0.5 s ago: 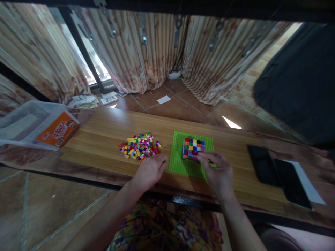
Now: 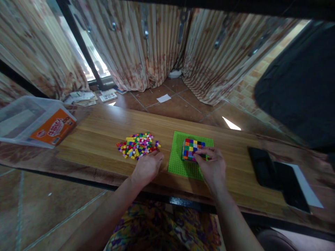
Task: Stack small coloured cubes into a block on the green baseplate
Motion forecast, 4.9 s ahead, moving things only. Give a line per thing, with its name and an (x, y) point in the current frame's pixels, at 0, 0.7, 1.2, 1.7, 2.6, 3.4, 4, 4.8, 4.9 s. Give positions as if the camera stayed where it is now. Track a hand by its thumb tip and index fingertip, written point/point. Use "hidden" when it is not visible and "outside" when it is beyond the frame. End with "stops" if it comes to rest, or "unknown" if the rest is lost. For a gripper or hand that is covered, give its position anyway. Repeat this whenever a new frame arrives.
small pink cube: hidden hidden hidden hidden (156, 152) (165, 154) (194, 152) stops
left hand: (161, 159)/(162, 162) (157, 163)/(159, 164) (141, 169)/(145, 168) (141, 165)/(145, 163) (140, 164)/(144, 162) (140, 164)/(143, 162) (164, 168)/(169, 161) (193, 168)/(194, 155) (194, 167)/(195, 155)
right hand: (196, 154)/(196, 154) (201, 167)/(202, 167) (163, 169)/(158, 169) (151, 160)/(148, 158) (157, 152)/(154, 152) (167, 156)/(164, 154) (195, 153)/(192, 146) (198, 150)/(199, 145) (198, 149)/(199, 145)

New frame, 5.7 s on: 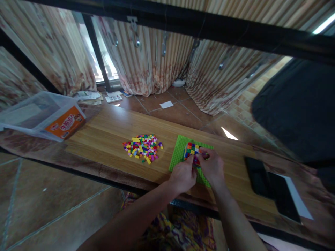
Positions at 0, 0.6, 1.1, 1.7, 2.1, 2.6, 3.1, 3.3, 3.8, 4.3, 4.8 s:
small magenta cube: hidden hidden hidden (158, 159) (194, 161) (194, 158) stops
left hand: (194, 171)/(195, 156) (192, 172)/(194, 156) (165, 180)/(169, 169) (154, 172)/(156, 161) (181, 175)/(184, 163) (192, 171)/(197, 159) (193, 171)/(195, 158) (194, 172)/(196, 158) (194, 172)/(195, 157) (159, 175)/(162, 166) (144, 172)/(148, 163)
right hand: (199, 153)/(199, 151) (198, 153)/(198, 150) (184, 162)/(182, 160) (161, 159)/(158, 160) (195, 162)/(194, 161) (197, 158)/(194, 158) (198, 156)/(198, 156) (197, 154)/(198, 156) (197, 155)/(197, 156) (190, 169)/(188, 169) (154, 163)/(153, 161)

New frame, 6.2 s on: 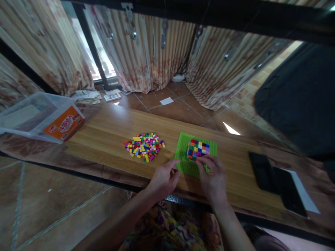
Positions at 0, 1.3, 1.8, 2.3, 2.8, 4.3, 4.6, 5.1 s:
small orange cube: hidden hidden hidden hidden (154, 160) (189, 166) (200, 159) (200, 157)
left hand: (179, 173)/(182, 162) (198, 172)/(201, 157) (197, 173)/(201, 157) (186, 172)/(188, 160) (153, 165)/(158, 161) (187, 166)/(190, 168) (200, 160)/(200, 163) (200, 158)/(199, 162)
right hand: (199, 161)/(197, 161) (204, 155)/(207, 151) (204, 155)/(209, 150) (219, 163)/(221, 159) (174, 168)/(171, 166) (192, 169)/(190, 165) (217, 170)/(215, 167) (214, 159)/(211, 157)

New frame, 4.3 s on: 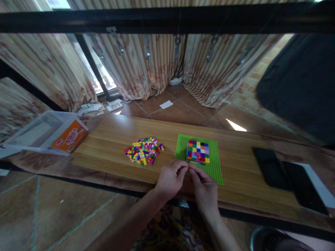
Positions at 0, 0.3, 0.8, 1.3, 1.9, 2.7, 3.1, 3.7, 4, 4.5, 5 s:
small orange cube: (188, 167) (199, 160) (200, 158) (199, 158) hidden hidden hidden hidden hidden hidden hidden
left hand: (186, 167)/(190, 169) (199, 161)/(200, 163) (199, 158)/(199, 162) (198, 158)/(198, 163) (178, 164)/(180, 166) (154, 158)/(155, 154) (149, 156)/(151, 154) (155, 161)/(158, 157) (169, 164)/(171, 167) (158, 166)/(161, 166) (147, 165)/(150, 164)
right hand: (191, 170)/(189, 166) (218, 169)/(215, 167) (214, 158)/(211, 156) (202, 155)/(207, 150) (216, 152)/(216, 147) (188, 154)/(186, 148) (158, 155)/(156, 153) (161, 159)/(159, 160) (169, 168)/(166, 168) (173, 172)/(169, 170) (157, 155)/(154, 155)

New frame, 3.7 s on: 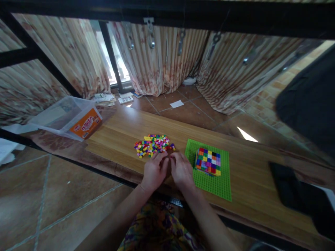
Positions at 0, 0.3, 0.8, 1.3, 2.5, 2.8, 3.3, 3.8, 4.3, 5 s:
small light orange cube: hidden hidden hidden hidden hidden hidden (156, 155) (187, 165) (208, 168) (208, 167)
left hand: (167, 159)/(169, 155) (181, 165)/(182, 168) (168, 164)/(171, 166) (157, 162)/(160, 161) (150, 164)/(153, 161) (149, 163)/(152, 160) (150, 163)/(151, 159) (170, 171)/(173, 164) (202, 185)/(203, 168) (206, 186)/(208, 167)
right hand: (172, 158)/(169, 159) (181, 169)/(178, 168) (184, 173)/(179, 171) (168, 153)/(164, 153) (168, 157)/(165, 155) (157, 157)/(154, 155) (157, 155)/(154, 157) (190, 168)/(188, 166) (212, 169)/(211, 168) (213, 167)/(216, 162)

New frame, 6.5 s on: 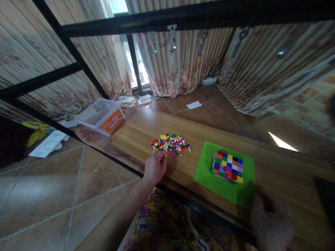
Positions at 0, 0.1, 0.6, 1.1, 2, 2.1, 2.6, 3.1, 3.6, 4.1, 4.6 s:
small coloured cube: hidden hidden hidden (170, 150) (229, 167) (229, 166) (228, 166) (227, 166) (227, 166) hidden hidden
left hand: (165, 157)/(168, 156) (167, 156)/(170, 154) (171, 154)/(173, 155) (170, 153)/(172, 152) (224, 174)/(231, 166) (225, 174)/(232, 164) (224, 174)/(231, 165) (225, 170)/(229, 166) (224, 170)/(230, 166) (208, 170)/(214, 164) (174, 153)/(177, 151)
right hand: (258, 195)/(259, 189) (254, 194)/(254, 188) (250, 192)/(249, 187) (250, 191)/(248, 187) (250, 191)/(245, 185) (250, 191)/(245, 185) (250, 190)/(245, 185) (250, 190)/(244, 185) (249, 190)/(244, 185) (250, 192)/(245, 186) (242, 177)/(243, 171)

